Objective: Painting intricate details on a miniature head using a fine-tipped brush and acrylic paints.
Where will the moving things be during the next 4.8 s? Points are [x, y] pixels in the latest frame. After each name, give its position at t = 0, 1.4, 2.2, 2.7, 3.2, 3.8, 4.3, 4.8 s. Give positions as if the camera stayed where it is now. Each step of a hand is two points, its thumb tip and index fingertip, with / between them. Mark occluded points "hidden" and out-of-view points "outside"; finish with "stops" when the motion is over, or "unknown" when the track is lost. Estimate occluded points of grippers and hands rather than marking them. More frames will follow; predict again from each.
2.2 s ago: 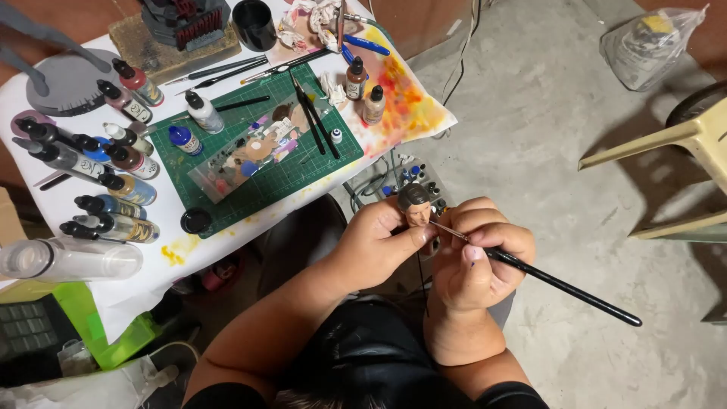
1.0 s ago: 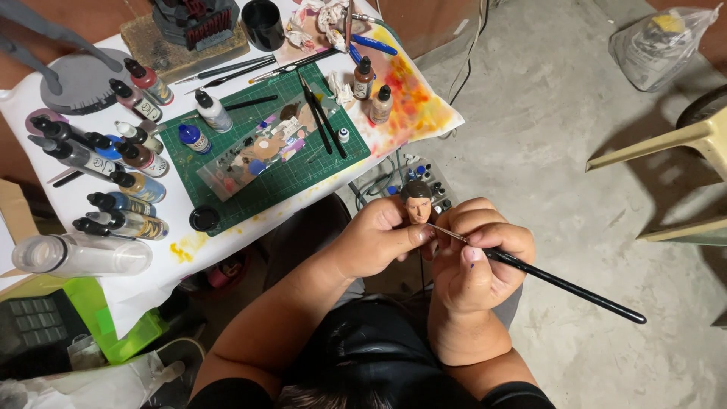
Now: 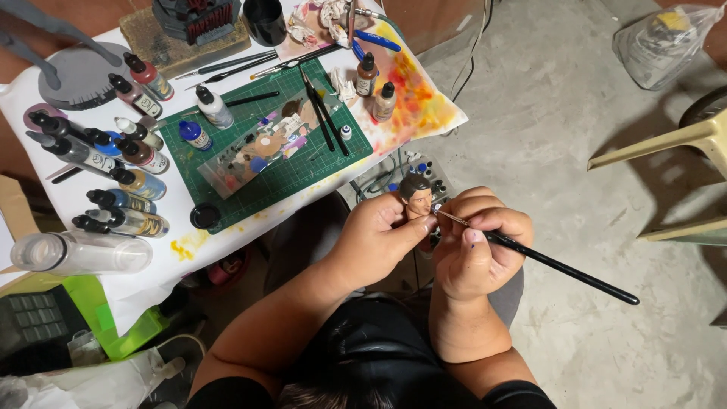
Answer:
miniature head on a thin rod: [417, 195] [418, 206] [397, 203] [248, 162] [242, 153] [328, 143] [350, 140] [355, 144]
black fine-tipped paintbrush: [536, 257] [507, 310] [539, 301] [536, 241] [518, 243] [398, 242] [403, 222] [402, 221]
left hand: [435, 220]/[421, 235] [437, 235]/[429, 246] [421, 228]/[413, 239] [281, 184]/[263, 221] [285, 174]/[289, 180] [362, 173]/[357, 187] [380, 169]/[377, 167] [383, 171]/[383, 166]
right hand: [469, 227]/[477, 228] [440, 251]/[444, 250] [460, 261]/[467, 258] [484, 220]/[487, 223] [472, 224]/[475, 222] [369, 213]/[368, 196] [374, 180]/[363, 186] [372, 174]/[367, 184]

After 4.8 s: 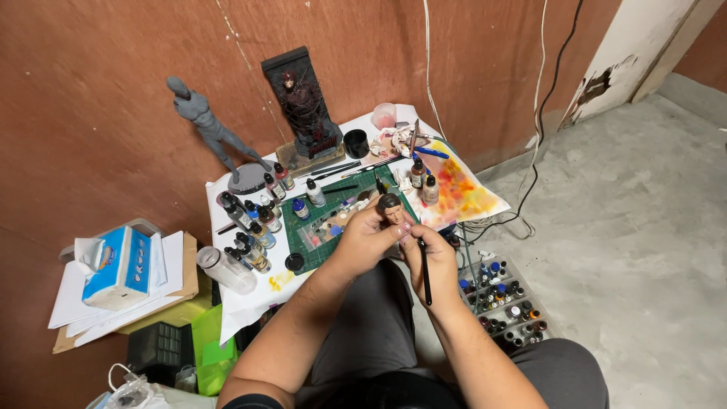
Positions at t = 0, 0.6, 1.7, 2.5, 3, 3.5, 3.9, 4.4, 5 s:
miniature head on a thin rod: [391, 209] [397, 211] [398, 211] [399, 216] [413, 211] [446, 212] [467, 209] [452, 214] [411, 214]
black fine-tipped paintbrush: [425, 268] [426, 270] [428, 274] [426, 281] [442, 275] [471, 280] [489, 277] [457, 284] [426, 286]
left hand: [409, 227]/[410, 225] [414, 231]/[409, 233] [410, 230]/[413, 218] [410, 233]/[406, 234] [393, 241]/[403, 216] [320, 226]/[394, 217] [362, 241]/[397, 225] [414, 246]/[406, 235] [419, 234]/[418, 230]
right hand: [403, 230]/[398, 237] [404, 227]/[400, 239] [407, 239]/[400, 244] [408, 240]/[399, 245] [417, 239]/[410, 241] [441, 240]/[433, 242] [453, 243]/[444, 246] [440, 240]/[433, 238] [413, 242]/[407, 244]

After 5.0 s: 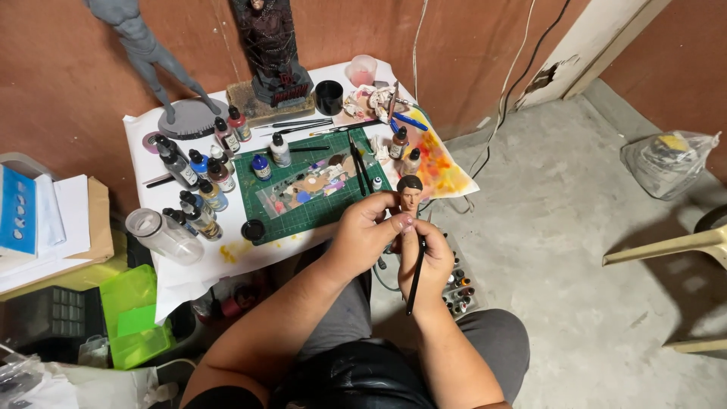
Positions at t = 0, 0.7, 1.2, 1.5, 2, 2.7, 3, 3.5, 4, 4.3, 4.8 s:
miniature head on a thin rod: [410, 192] [404, 195] [403, 195] [402, 196] [401, 198] [399, 194] [399, 194] [396, 195] stops
left hand: [419, 216]/[418, 211] [412, 216]/[411, 218] [411, 217]/[409, 220] [409, 218]/[409, 218] [407, 218]/[405, 219] [404, 215]/[402, 215] [401, 214]/[403, 214] [400, 214]/[403, 214] [408, 219]/[407, 220] stops
right hand: [406, 222]/[399, 223] [399, 227]/[394, 229] [398, 228]/[393, 228] [398, 227]/[391, 228] [397, 226]/[389, 228] [396, 227]/[389, 229] stops

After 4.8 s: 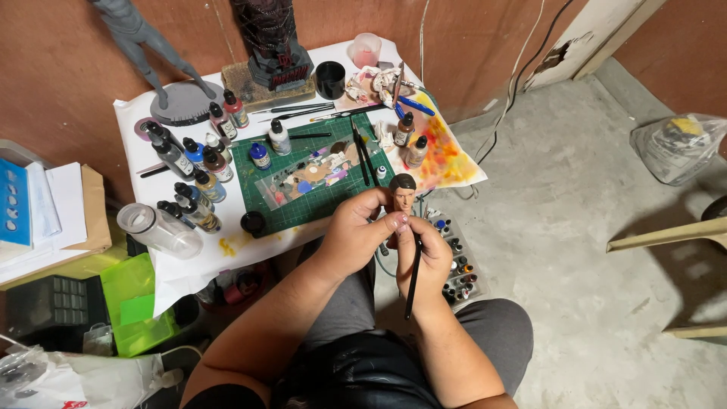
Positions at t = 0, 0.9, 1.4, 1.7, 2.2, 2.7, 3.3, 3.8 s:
miniature head on a thin rod: [403, 192] [358, 218] [369, 254] [372, 257] [368, 255] [368, 252] [343, 226] [334, 214]
black fine-tipped paintbrush: [415, 272] [469, 254] [436, 216] [432, 177] [404, 154] [410, 157] [418, 168] [422, 169]
left hand: [417, 212]/[412, 214] [368, 233]/[364, 234] [375, 263]/[370, 258] [376, 267]/[373, 261] [373, 265]/[369, 258] [375, 261]/[372, 258] [356, 242]/[351, 242] [346, 229]/[341, 228]
right hand: [399, 221]/[392, 221] [450, 221]/[427, 216] [417, 200]/[420, 192] [416, 170]/[416, 164] [401, 151]/[399, 148] [407, 151]/[405, 154] [414, 166]/[410, 161] [418, 166]/[413, 162]

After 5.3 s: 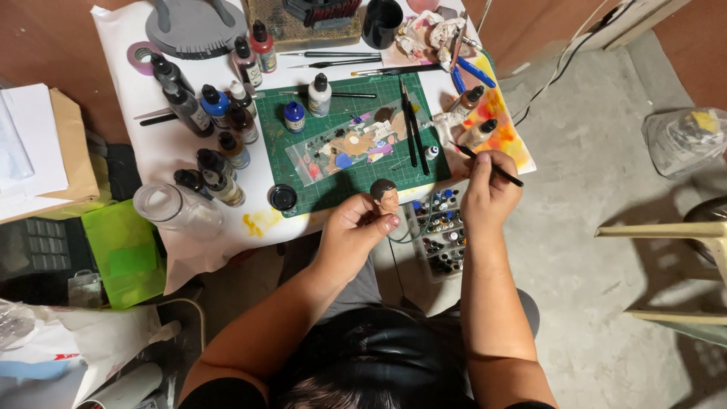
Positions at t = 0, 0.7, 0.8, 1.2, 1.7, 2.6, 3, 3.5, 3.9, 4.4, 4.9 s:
miniature head on a thin rod: [385, 197] [390, 203] [391, 204] [393, 207] [397, 233] [400, 236] stops
black fine-tipped paintbrush: [484, 162] [510, 204] [512, 206] [518, 222] [503, 217] [399, 89] [351, 60] [340, 72] [335, 93] [326, 119] [405, 90]
left hand: [400, 217]/[389, 216] [404, 225]/[399, 225] [407, 227]/[402, 227] [406, 228]/[401, 228] [409, 248]/[403, 244] [406, 250]/[402, 240] [399, 250]/[401, 242] [404, 253]/[402, 241] stops
right hand: [490, 153]/[482, 156] [508, 197]/[510, 193] [514, 202]/[514, 195] [510, 206]/[513, 203] [497, 210]/[489, 198] [381, 93]/[380, 86] [333, 66]/[334, 66] [324, 78]/[319, 76] [320, 92]/[315, 91] [311, 114]/[309, 114] [408, 86]/[405, 87]

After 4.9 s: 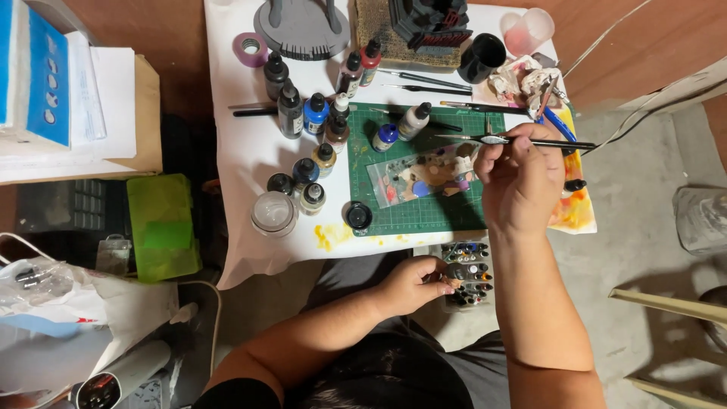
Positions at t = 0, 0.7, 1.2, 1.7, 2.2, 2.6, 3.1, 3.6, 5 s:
miniature head on a thin rod: [454, 276] [452, 275] [452, 274] [454, 275] [454, 272] [453, 275] [519, 335] [582, 405] [590, 407]
black fine-tipped paintbrush: [516, 141] [457, 143] [456, 135] [504, 144] [522, 170] [569, 211] outside outside outside
left hand: [458, 294]/[455, 280] [457, 293]/[454, 279] [457, 290]/[454, 277] [457, 290]/[454, 276] [457, 288]/[455, 276] [458, 291]/[454, 284] [529, 369]/[516, 359] outside outside
right hand: [522, 138]/[515, 138] [445, 137]/[440, 132] [441, 134]/[435, 131] [503, 142]/[498, 138] [529, 175]/[524, 167] [584, 216]/[577, 206] outside outside outside

